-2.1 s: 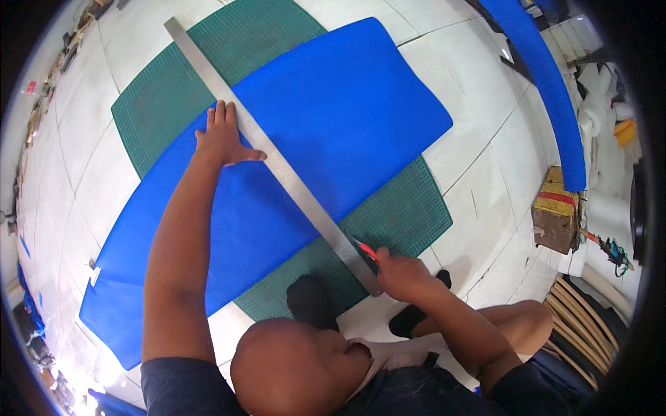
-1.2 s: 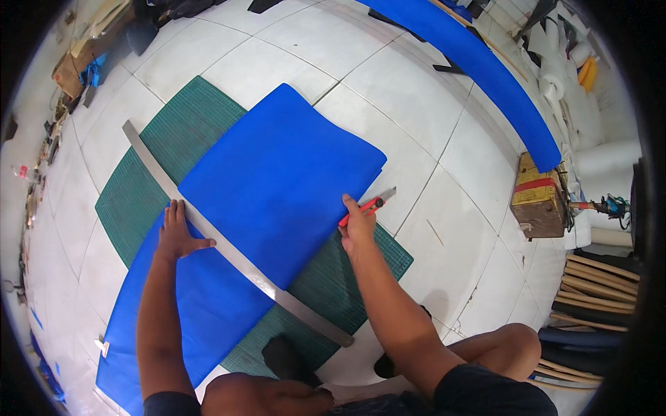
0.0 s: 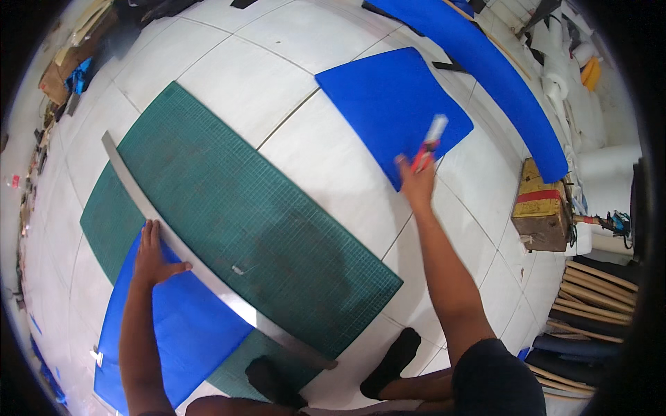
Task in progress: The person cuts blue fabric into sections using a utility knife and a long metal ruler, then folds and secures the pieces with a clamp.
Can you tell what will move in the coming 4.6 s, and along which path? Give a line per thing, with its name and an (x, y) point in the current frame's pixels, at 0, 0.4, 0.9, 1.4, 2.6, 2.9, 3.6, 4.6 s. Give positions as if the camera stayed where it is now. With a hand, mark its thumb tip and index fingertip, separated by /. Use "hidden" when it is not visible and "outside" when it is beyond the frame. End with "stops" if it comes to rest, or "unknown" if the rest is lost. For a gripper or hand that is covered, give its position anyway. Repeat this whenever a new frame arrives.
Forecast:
long metal ruler: (196, 268) (195, 246) (187, 274) (181, 280) (181, 280) (181, 280) (255, 192) (218, 246)
red utility knife: (429, 146) (278, 327) (261, 331) (226, 264) (333, 147) (358, 129) (367, 260) (317, 335)
long folded blue fabric: (175, 324) (175, 324) (175, 324) (162, 320) (196, 278) (207, 264) (206, 271) (206, 271)
left hand: (186, 268)/(153, 221) (197, 258)/(162, 212) (141, 348)/(136, 347) (167, 401)/(170, 398) (198, 367)/(203, 364) (213, 354)/(222, 356) (171, 234)/(161, 222) (174, 234)/(164, 214)
right hand: (397, 159)/(415, 161) (281, 339)/(288, 319) (269, 346)/(272, 332) (230, 285)/(241, 271) (324, 174)/(336, 162) (348, 153)/(365, 141) (351, 286)/(369, 268) (300, 351)/(320, 340)

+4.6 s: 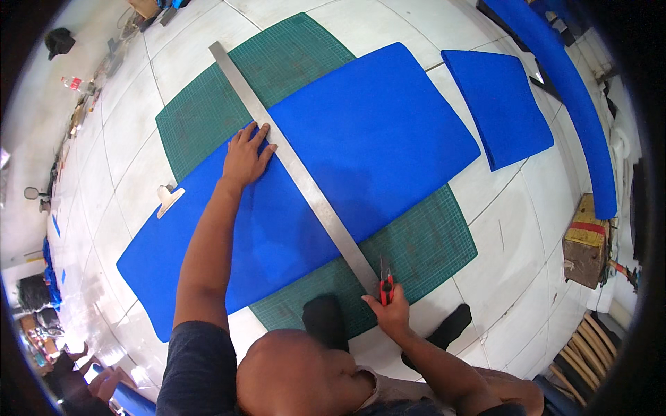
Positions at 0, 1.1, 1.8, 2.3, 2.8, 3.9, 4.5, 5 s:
long metal ruler: (302, 177) (305, 191) (305, 182) (301, 176) (302, 178) (303, 178) (298, 171) (303, 175)
red utility knife: (386, 285) (388, 281) (391, 218) (295, 140) (275, 120) (380, 260) (276, 114) (453, 167)
left hand: (274, 146)/(266, 125) (282, 170)/(263, 120) (288, 172)/(266, 120) (287, 176)/(262, 123) (289, 178)/(266, 123) (287, 173)/(263, 120) (293, 175)/(267, 122) (293, 173)/(268, 120)
right hand: (365, 298)/(386, 292) (372, 295)/(384, 289) (388, 242)/(394, 232) (305, 161)/(311, 155) (282, 136)/(289, 131) (392, 283)/(399, 274) (283, 134)/(292, 124) (431, 163)/(438, 171)

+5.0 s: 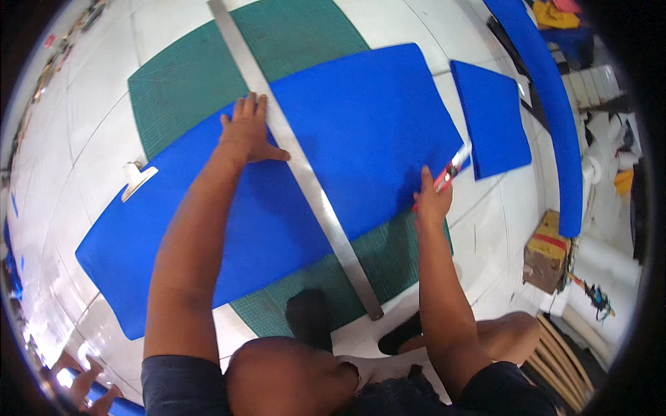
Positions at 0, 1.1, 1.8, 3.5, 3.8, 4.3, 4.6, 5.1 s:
long metal ruler: (299, 163) (294, 162) (281, 171) stops
red utility knife: (447, 175) (434, 198) (422, 218) (406, 233) (412, 189) (416, 172) (486, 183) (513, 173)
blue fabric section: (369, 140) (375, 130) (369, 132) (373, 121) (349, 115) (355, 115) (412, 115) (485, 117)
left hand: (283, 159)/(261, 95) (281, 159)/(259, 95) (286, 92)/(274, 81) (303, 47)/(306, 50) (247, 64)/(254, 67) (245, 73)/(249, 72) (307, 42)/(306, 40) (357, 57)/(344, 35)
right hand: (427, 168)/(431, 176) (414, 187)/(427, 180) (406, 223)/(412, 220) (403, 251)/(404, 253) (390, 184)/(395, 193) (391, 171)/(400, 175) (464, 182)/(470, 186) (499, 162)/(501, 166)

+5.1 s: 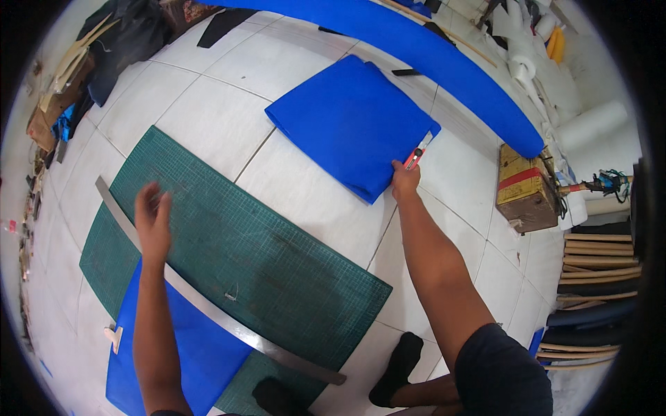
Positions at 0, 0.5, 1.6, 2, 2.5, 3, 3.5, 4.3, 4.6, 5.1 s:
long metal ruler: (198, 301) (198, 301) (198, 301) (198, 301) (198, 301) (198, 301) (211, 210) (217, 225) stops
red utility knife: (417, 154) (285, 308) (227, 300) (220, 300) (228, 274) (312, 160) (344, 220) (242, 272) (243, 274) (246, 275)
metal clamp: (113, 338) (113, 338) (113, 338) (113, 338) (113, 338) (113, 338) (113, 338) (113, 338) (156, 237) (151, 248)
long folded blue fabric: (185, 348) (185, 348) (167, 348) (169, 354) (173, 342) (215, 283) (209, 283) (216, 280) stops
left hand: (165, 197)/(153, 183) (150, 283)/(131, 273) outside outside outside (217, 373)/(225, 372) (220, 374)/(232, 374) (139, 281)/(133, 275) (146, 220)/(141, 228) (135, 227)/(140, 234)
right hand: (393, 156)/(402, 157) (279, 328)/(290, 318) (230, 318)/(240, 305) (225, 319)/(235, 306) (228, 299)/(235, 288) (311, 182)/(322, 173) (338, 246)/(348, 233) (242, 294)/(256, 279) (242, 296)/(259, 283) (243, 299)/(261, 286)

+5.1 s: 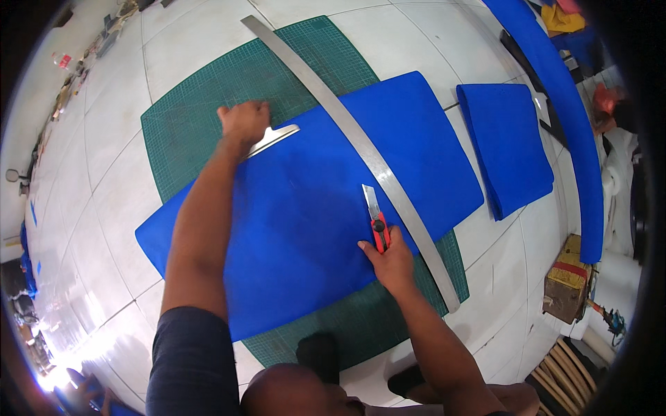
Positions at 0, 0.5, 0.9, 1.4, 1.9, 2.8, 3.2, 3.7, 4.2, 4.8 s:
long metal ruler: (369, 156) (369, 156) (359, 143) (342, 165) (298, 207) (298, 220) stops
red utility knife: (378, 223) (379, 221) (432, 233) (400, 281) (362, 323) (372, 322) stops
metal clamp: (270, 136) (187, 189) (181, 195) stops
left hand: (264, 104)/(260, 114) (185, 159)/(180, 167) (249, 175)/(235, 149) (251, 176)/(242, 156) (254, 175)/(243, 150) (277, 196)/(263, 149) stops
right hand: (362, 245)/(385, 241) (362, 244)/(384, 239) (411, 247)/(434, 243) (389, 299)/(404, 293) (350, 336)/(365, 328) (359, 334)/(373, 330) (365, 332)/(377, 329) stops

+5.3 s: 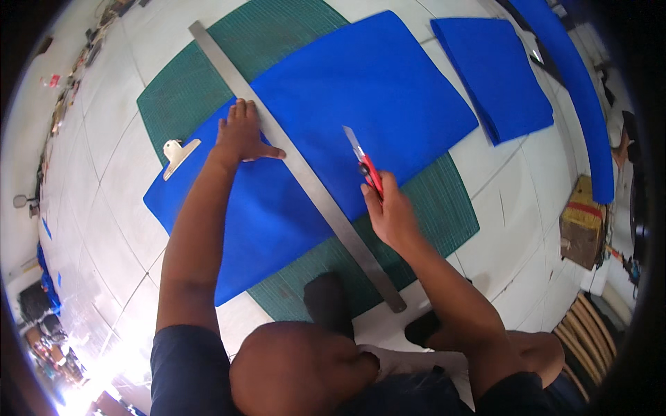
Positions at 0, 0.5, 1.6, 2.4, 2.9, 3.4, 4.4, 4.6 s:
long metal ruler: (298, 166) (296, 158) (299, 162) (294, 154) (297, 156) (298, 165) (359, 93) (390, 76)
red utility knife: (365, 164) (263, 91) (380, 253) (256, 87) (305, 146) (386, 235) (446, 171) (470, 162)
long folded blue fabric: (312, 154) (312, 154) (312, 154) (312, 154) (312, 154) (312, 154) (212, 246) (205, 262)
left hand: (279, 160)/(249, 101) (286, 160)/(251, 101) (282, 157)/(250, 97) (289, 160)/(256, 99) (288, 157)/(252, 98) (265, 156)/(235, 118) (183, 299)/(187, 292) (192, 317)/(201, 307)
right hand: (366, 190)/(375, 182) (272, 110)/(281, 104) (393, 281)/(400, 271) (261, 107)/(275, 99) (318, 169)/(324, 156) (384, 267)/(399, 257) (437, 205)/(452, 191) (457, 192)/(472, 182)

